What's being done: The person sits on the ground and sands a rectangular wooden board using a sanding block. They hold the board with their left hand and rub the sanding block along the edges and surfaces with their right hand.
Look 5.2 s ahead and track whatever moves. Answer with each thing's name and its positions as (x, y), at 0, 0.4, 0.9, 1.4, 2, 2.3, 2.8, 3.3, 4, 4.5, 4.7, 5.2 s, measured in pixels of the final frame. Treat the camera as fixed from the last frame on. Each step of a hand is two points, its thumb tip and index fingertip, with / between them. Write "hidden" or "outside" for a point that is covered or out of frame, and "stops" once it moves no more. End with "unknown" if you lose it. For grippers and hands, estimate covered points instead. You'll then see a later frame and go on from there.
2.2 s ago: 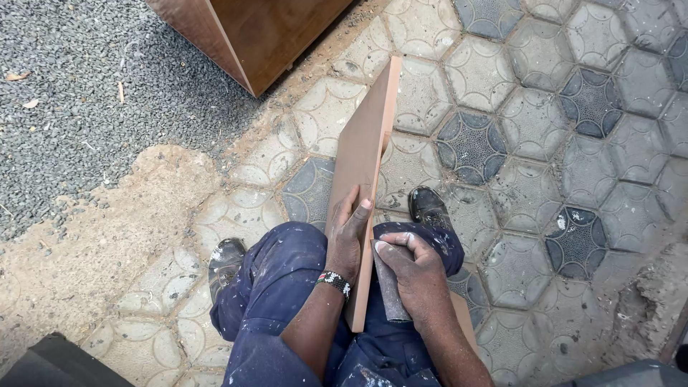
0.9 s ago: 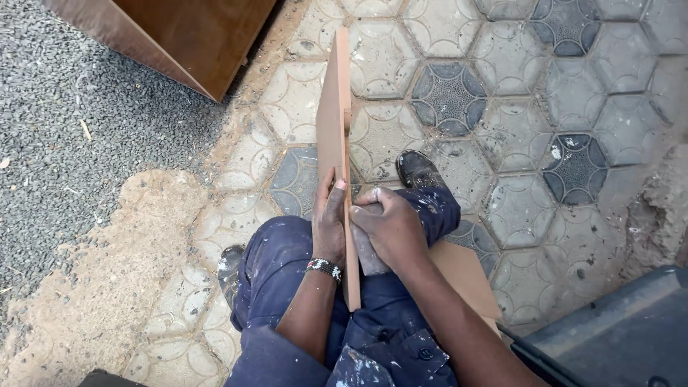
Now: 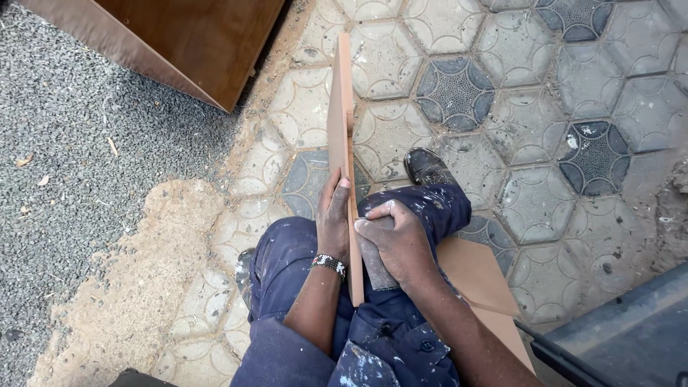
grey folded sandpaper block: (375, 261) (370, 241) (378, 257) (371, 245) (364, 248) (366, 251) (370, 241) (373, 231) (376, 240) (374, 240) (376, 250) (398, 271)
left hand: (350, 181)/(339, 169) (349, 183)/(339, 171) (355, 181)/(344, 173) (350, 183)/(341, 177) (347, 185)/(339, 177) (349, 184)/(342, 176) (353, 182)/(346, 176) stops
right hand: (358, 229)/(366, 220) (351, 214)/(361, 206) (361, 224)/(370, 218) (354, 215)/(363, 209) (351, 217)/(361, 212) (353, 217)/(363, 211) (356, 211)/(364, 205) (356, 206)/(366, 199) (362, 210)/(369, 205) (360, 208)/(370, 204) (359, 221)/(367, 215) (379, 235)/(385, 227)

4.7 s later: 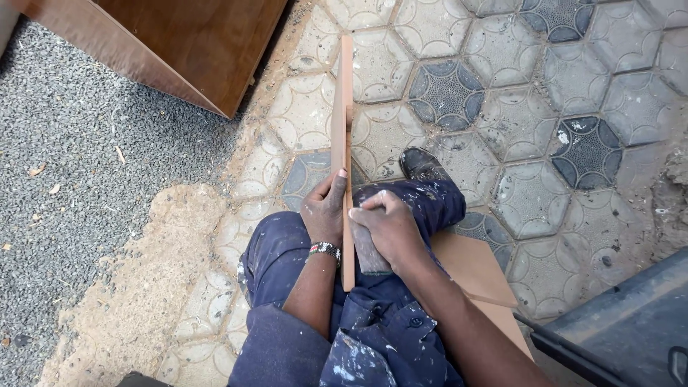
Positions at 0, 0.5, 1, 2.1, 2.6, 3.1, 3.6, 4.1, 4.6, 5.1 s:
tan wooden board with notched edge: (342, 157) (341, 160) (343, 159) (346, 150) (341, 151) (347, 183) (340, 173) (332, 170) (333, 184) (336, 178)
grey folded sandpaper block: (368, 246) (387, 263) (371, 209) (386, 217) (387, 217) (381, 210) (368, 203) (362, 198) (356, 171) (360, 202)
left hand: (346, 175)/(340, 173) (347, 177)/(340, 176) (353, 179)/(344, 176) (334, 174)/(331, 165) (342, 176)/(342, 183) (326, 175)/(336, 176) (319, 168)/(337, 174) (315, 175)/(330, 173) (316, 182)/(332, 186) (316, 183)/(336, 195)
right hand: (349, 218)/(358, 213) (366, 228)/(373, 222) (370, 221)/(372, 193) (381, 222)/(390, 204) (381, 214)/(397, 163) (364, 190)/(376, 191) (346, 204)/(363, 196) (343, 197)/(359, 192) (337, 172)/(350, 164) (341, 205)/(350, 195)

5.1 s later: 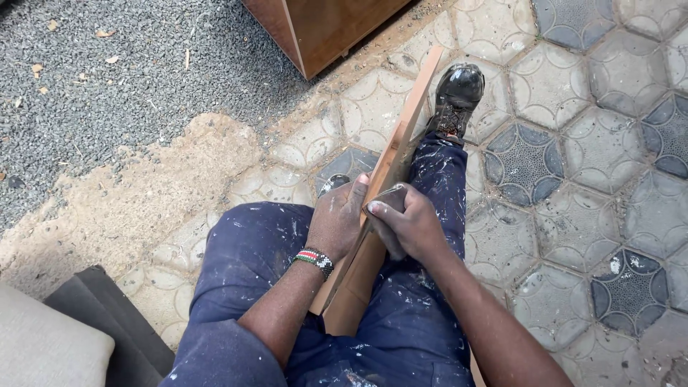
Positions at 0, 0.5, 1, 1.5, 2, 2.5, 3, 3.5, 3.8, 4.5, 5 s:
grey folded sandpaper block: (387, 218) (413, 175) (391, 219) (402, 199) (365, 244) (388, 192) (375, 230) (392, 192) (381, 219) (370, 245) (383, 235)
left hand: (361, 177)/(369, 198) (364, 176)/(371, 198) (364, 178)/(367, 205) (364, 172)/(368, 202) (362, 172)/(375, 183) (366, 180)/(380, 182) (367, 175)/(380, 182) (373, 175)/(381, 185) (368, 179)/(382, 185) (368, 175)/(387, 182) (367, 174)/(385, 180)
right hand: (368, 210)/(381, 206) (396, 164)/(415, 165) (374, 202)/(390, 210) (385, 186)/(398, 189) (378, 239)/(365, 219) (400, 183)/(396, 168) (383, 216)/(378, 213) (401, 183)/(401, 156) (386, 215)/(384, 190) (380, 240)/(377, 249) (388, 229)/(388, 222)

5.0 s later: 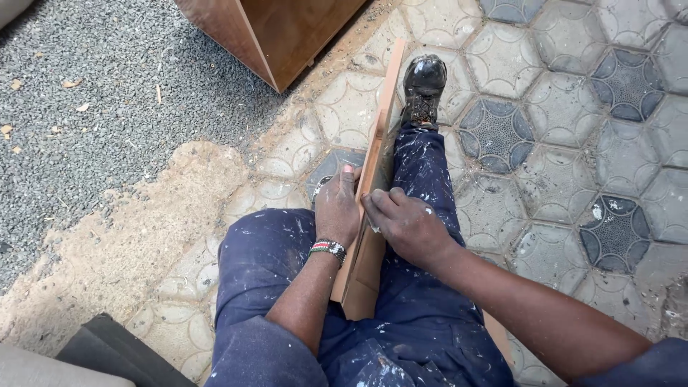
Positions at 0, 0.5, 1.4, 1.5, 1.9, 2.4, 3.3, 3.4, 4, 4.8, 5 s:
tan wooden board with notched edge: (372, 175) (377, 178) (370, 162) (368, 162) (366, 163) (368, 165) (375, 196) (375, 195) (377, 182) (332, 154) (297, 150)
grey folded sandpaper block: (372, 219) (387, 199) (407, 136) (411, 119) (410, 123) (404, 199) (408, 234) (406, 233) (403, 299) (393, 273) (418, 224)
left hand: (346, 165)/(364, 169) (368, 167)/(373, 177) (366, 178)/(365, 148) (366, 179)/(366, 149) (365, 178)/(368, 149) (371, 172)/(369, 172) (377, 169)/(380, 188) (379, 169)/(381, 191) (388, 195)/(370, 204) (351, 168)/(348, 177) (345, 159)/(349, 174)
right hand: (376, 213)/(375, 206) (390, 201)/(390, 202) (378, 126)/(405, 130) (389, 103)/(412, 107) (388, 113)/(410, 114) (398, 168)/(407, 188) (382, 209)/(396, 203) (379, 210)/(394, 204) (374, 254)/(397, 273) (369, 253)/(396, 239) (398, 211)/(422, 205)

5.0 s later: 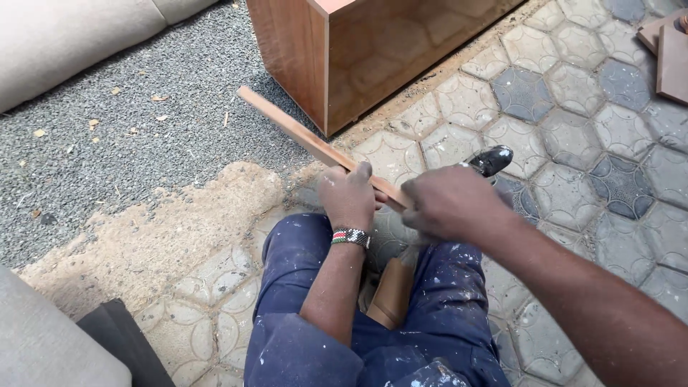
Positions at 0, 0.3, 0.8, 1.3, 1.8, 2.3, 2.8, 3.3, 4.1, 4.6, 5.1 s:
tan wooden board with notched edge: (328, 154) (352, 177) (401, 199) (403, 210) (413, 200) (418, 207) (403, 209) (395, 205) stops
grey folded sandpaper block: (421, 226) (522, 175) (598, 172) (592, 185) (521, 237) (455, 306) (453, 286) (441, 279) (436, 287) (432, 273) (435, 263)
left hand: (365, 167)/(366, 181) (394, 186)/(388, 194) (372, 243)/(389, 238) (386, 268)/(418, 303) (414, 274)/(421, 240) (418, 286)/(432, 247) (412, 285)/(424, 249) (412, 292)/(426, 256) (415, 288)/(425, 256) stops
right hand: (407, 212)/(425, 212) (449, 193)/(456, 192) (501, 177)/(501, 164) (509, 169)/(504, 159) (508, 197)/(523, 193) (451, 281)/(475, 282) (451, 273)/(459, 261) (432, 265)/(453, 262) (417, 293)/(446, 284) (417, 276)/(415, 285) (429, 271)/(422, 291)

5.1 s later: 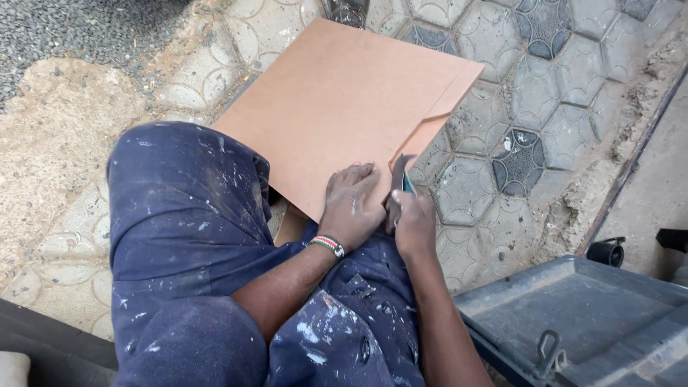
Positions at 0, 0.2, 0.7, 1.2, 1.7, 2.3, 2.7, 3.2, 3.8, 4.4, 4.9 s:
tan wooden board with notched edge: (344, 113) (345, 113) (341, 113) (347, 113) (352, 111) (357, 112) (360, 113) (361, 111) (359, 112) (351, 114) (343, 112)
grey folded sandpaper block: (400, 185) (394, 194) (388, 195) (396, 168) (396, 186) (394, 189) (401, 166) (389, 184) (379, 212) (398, 173) (436, 146)
left hand: (381, 209)/(379, 172) (366, 196)/(380, 174) (359, 187)/(373, 152) (359, 189)/(368, 152) (359, 188)/(374, 157) (358, 192)/(374, 160) (357, 193)/(373, 161) (355, 190)/(372, 157) (356, 189)/(372, 157) (349, 171)/(375, 162) (381, 191)/(375, 158)
right hand: (394, 195)/(387, 217) (381, 208)/(375, 222) (379, 215)/(389, 180) (392, 190)/(387, 177) (388, 208)/(384, 210) (387, 200)/(393, 178) (391, 187)/(389, 183) (381, 201)/(394, 176) (378, 241)/(385, 194) (412, 189)/(401, 166) (429, 157)/(429, 153)

